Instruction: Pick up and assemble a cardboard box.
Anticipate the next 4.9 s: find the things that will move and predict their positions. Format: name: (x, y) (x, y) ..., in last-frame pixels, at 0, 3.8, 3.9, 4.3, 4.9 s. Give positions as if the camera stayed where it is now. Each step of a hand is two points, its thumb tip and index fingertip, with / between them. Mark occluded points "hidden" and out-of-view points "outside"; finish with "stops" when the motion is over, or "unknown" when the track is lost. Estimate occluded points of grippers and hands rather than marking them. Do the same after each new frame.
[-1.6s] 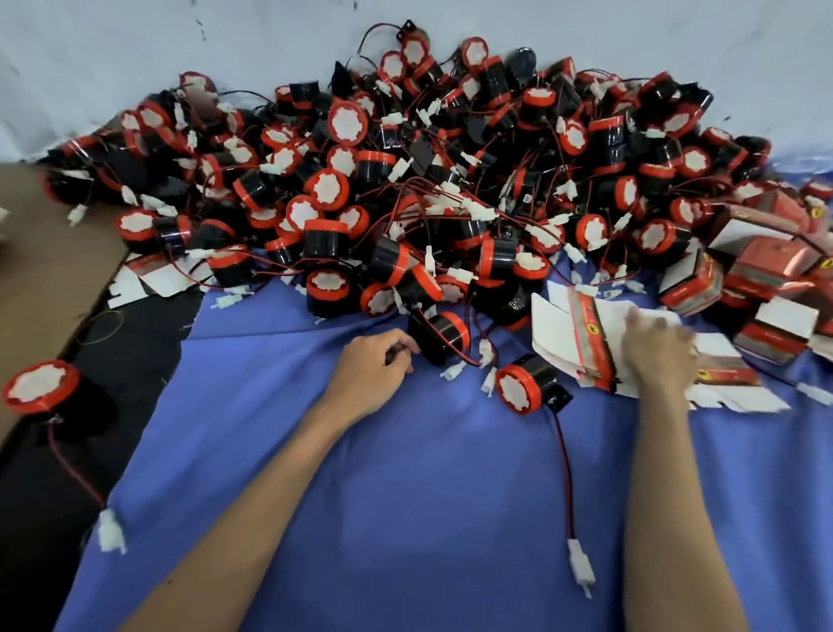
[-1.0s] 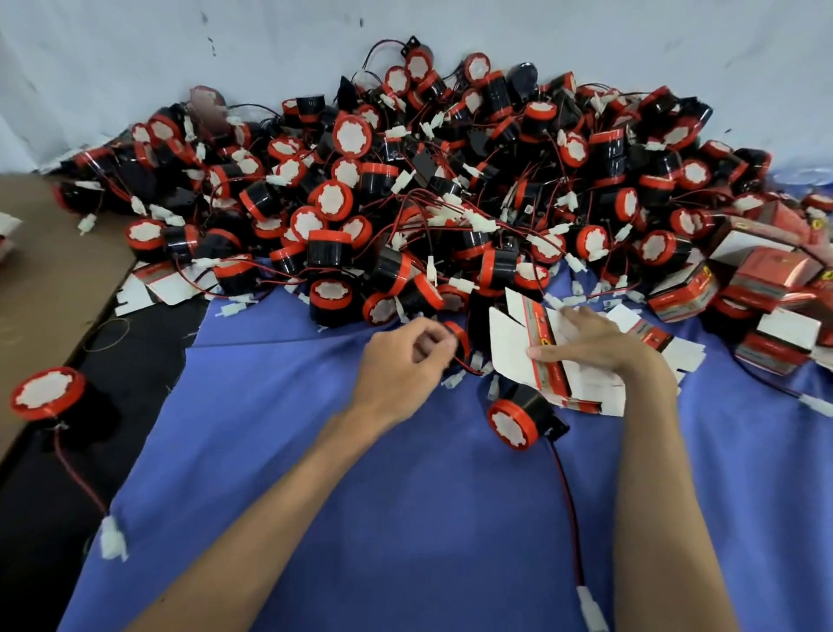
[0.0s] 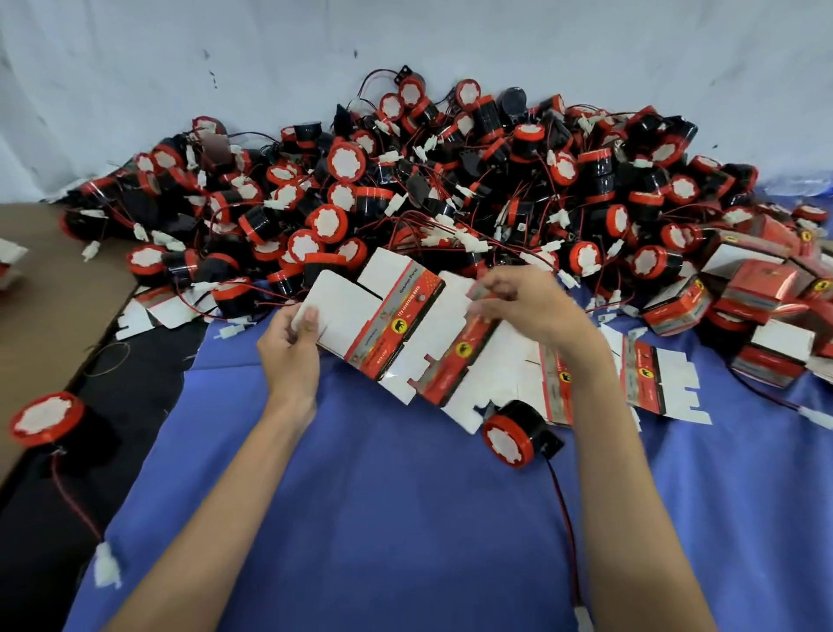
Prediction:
red and white cardboard box: (391, 323) (383, 397) (384, 397) (393, 406) (379, 427)
red and black headlamp with wire: (517, 435) (517, 435) (517, 435) (515, 439) (603, 440)
stack of flat cardboard boxes: (622, 375) (574, 366) (585, 357) (607, 367) (607, 367)
red and white cardboard box: hidden (560, 384) (566, 385) (721, 475) (721, 475)
left hand: (309, 305)/(318, 308) (379, 349)/(358, 394) (379, 348)/(359, 393) (395, 356)/(373, 392) (387, 380)/(365, 411)
right hand: (467, 305)/(475, 307) (632, 370)/(647, 396) (633, 359)/(650, 378) (505, 398)/(492, 385) (517, 429)/(485, 396)

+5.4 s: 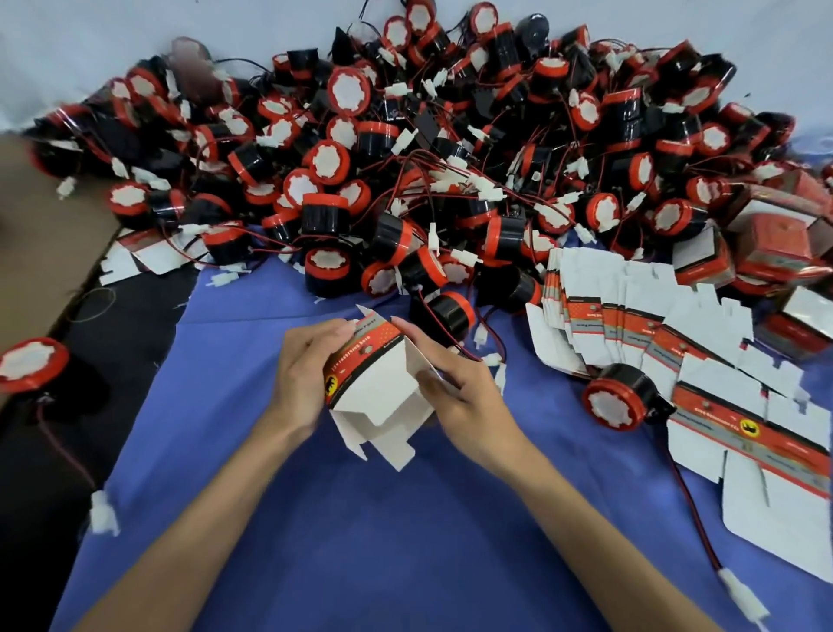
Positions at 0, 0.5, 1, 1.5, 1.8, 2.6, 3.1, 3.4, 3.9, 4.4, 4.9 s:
red and white cardboard box: (375, 382) (413, 362) (405, 370) (407, 381) (404, 377) (409, 394) (408, 387) (411, 383) (424, 374) (419, 382) (413, 370)
left hand: (351, 326)/(355, 363) (427, 378)/(390, 306) (381, 350)/(397, 323) (386, 360)/(391, 351) (384, 349)/(396, 339) (388, 359)/(403, 353) (396, 369)/(415, 352) (406, 356)/(413, 342) (424, 355)/(425, 330) (416, 355)/(415, 330) (390, 333)/(402, 304)
right hand: (421, 373)/(388, 318) (428, 382)/(412, 315) (436, 360)/(414, 322) (414, 367)/(409, 310) (424, 363)/(419, 309) (430, 364)/(401, 348) (424, 388)/(407, 333) (427, 374)/(412, 328) (428, 360)/(430, 336) (437, 356)/(431, 320) (413, 400)/(417, 339)

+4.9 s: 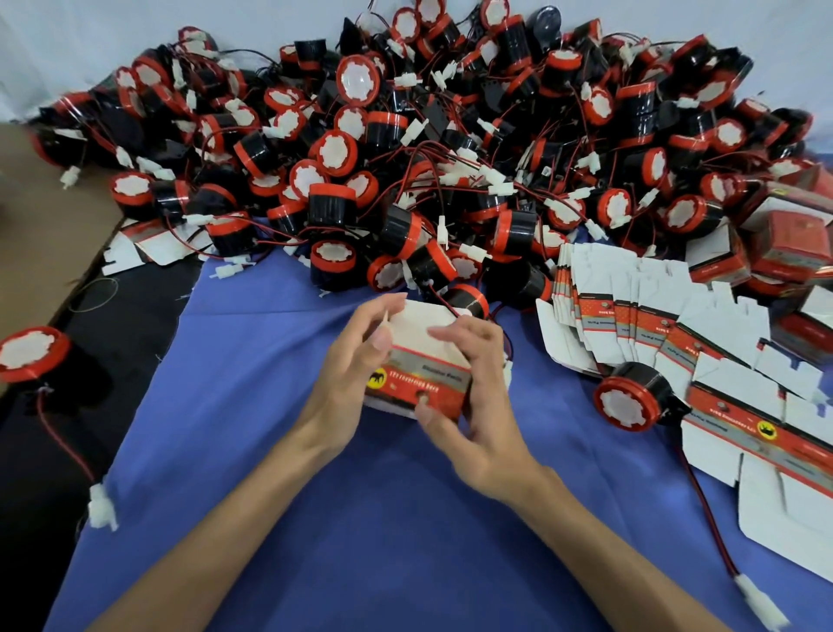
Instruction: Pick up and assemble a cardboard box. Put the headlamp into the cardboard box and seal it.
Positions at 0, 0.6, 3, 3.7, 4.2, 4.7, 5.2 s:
red and white cardboard box: (420, 365) (381, 352) (369, 323) stops
red and black headlamp with wire: (633, 399) (633, 399) (428, 440) (361, 336) (393, 405) (386, 450) (407, 435)
left hand: (399, 326)/(410, 297) (335, 340)/(327, 339) (465, 435)/(446, 391) (401, 334)/(374, 300) (412, 343)/(437, 397) (429, 422)/(418, 439) (423, 407)/(444, 426)
right hand: (420, 395)/(425, 333) (425, 362)/(421, 337) (411, 349)/(412, 361) (415, 362)/(412, 335) (397, 383)/(401, 321) (374, 425)/(344, 388) (384, 415)/(375, 364)

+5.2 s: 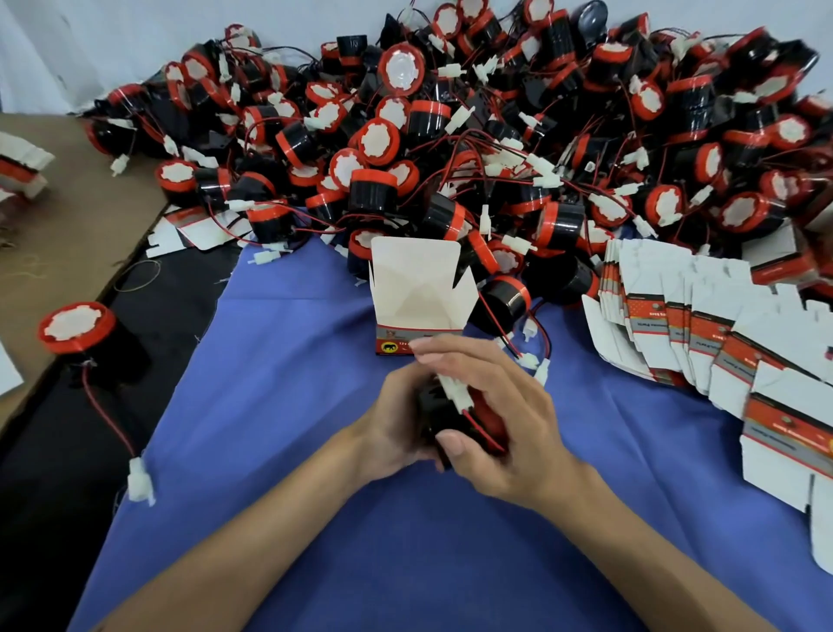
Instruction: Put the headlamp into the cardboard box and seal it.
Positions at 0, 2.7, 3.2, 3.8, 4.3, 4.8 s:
red and white cardboard box: (419, 306) (421, 307) (407, 308) (453, 323) (476, 316) (478, 317)
red and black headlamp with wire: (462, 420) (415, 334) (407, 336) (455, 335) (479, 331) (473, 324)
right hand: (437, 397)/(424, 346) (425, 335)/(399, 329) (427, 344)/(404, 314) (458, 338)/(456, 334) (466, 321)/(499, 314) (483, 336)/(490, 341)

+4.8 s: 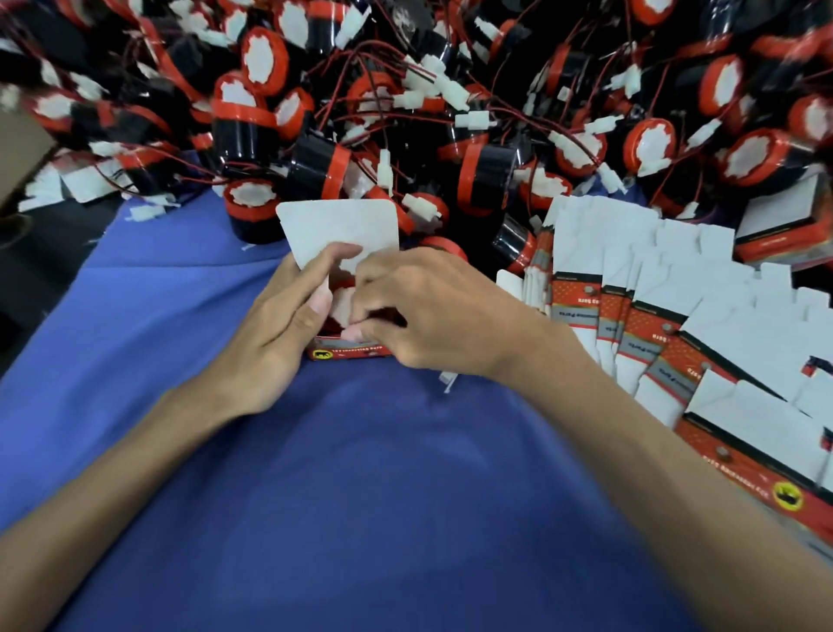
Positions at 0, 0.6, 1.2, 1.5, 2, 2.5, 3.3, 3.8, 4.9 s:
red and white cardboard box: (345, 300) (370, 308) (377, 321) (379, 325) (390, 341) (398, 357) stops
red and black headlamp with wire: (345, 308) (372, 313) (387, 326) (387, 326) (387, 326) hidden hidden hidden hidden
left hand: (333, 284)/(359, 250) (357, 302)/(384, 273) (357, 304)/(394, 279) (374, 316)/(339, 259) (391, 328)/(372, 279) (407, 367)/(401, 293) (385, 347)/(393, 296) (380, 355)/(396, 307) (400, 369)/(425, 323)
right hand: (347, 326)/(362, 330) (390, 326)/(396, 328) (434, 316)/(442, 272) (433, 315)/(438, 253) (424, 335)/(427, 296) (421, 354)/(440, 306) (412, 352)/(409, 303) (404, 364)/(401, 312) (426, 372)/(400, 304)

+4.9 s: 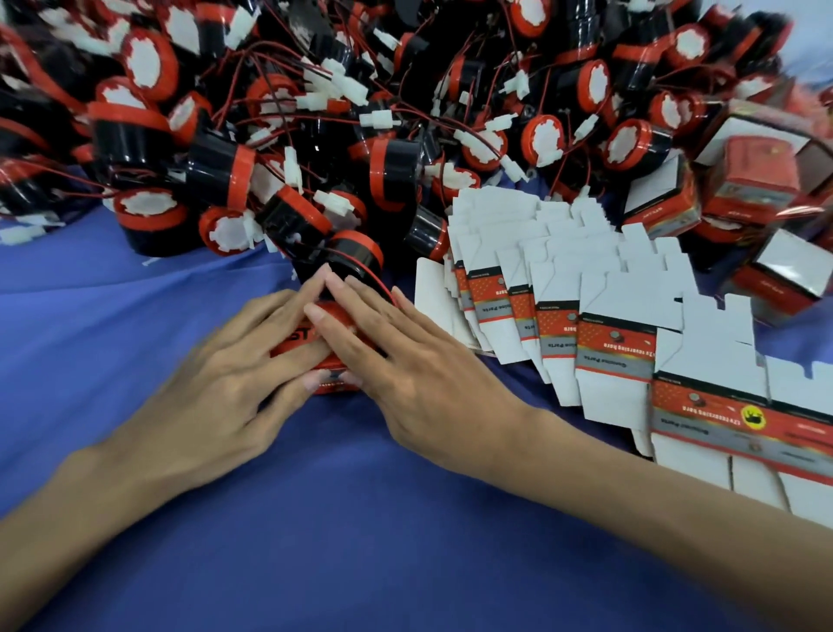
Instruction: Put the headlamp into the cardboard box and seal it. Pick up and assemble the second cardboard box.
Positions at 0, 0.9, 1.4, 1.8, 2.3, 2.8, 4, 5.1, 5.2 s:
red and white cardboard box: (316, 349) (327, 350) (329, 349) (329, 347) (323, 352) (187, 296) (165, 292) stops
stack of flat cardboard boxes: (566, 306) (541, 270) (501, 247) (513, 202) (520, 201) stops
red and white cardboard box: (746, 424) (728, 325) (593, 278) (580, 231) (599, 259) (599, 259) (581, 279) (394, 402) (396, 402)
left hand: (324, 361)/(348, 313) (333, 364)/(347, 313) (333, 365)/(346, 313) (333, 363)/(346, 311) (331, 368)/(345, 316) (184, 298)/(206, 257) (369, 374)/(384, 373) (382, 355)/(397, 294) (383, 352)/(397, 291)
right hand: (354, 362)/(318, 296) (604, 325)/(593, 284) (448, 350)/(459, 235) (469, 272)/(472, 205) (430, 271)/(420, 248) (444, 306)/(444, 284) (519, 281)/(553, 231) (382, 480)/(326, 399) (380, 474)/(332, 396)

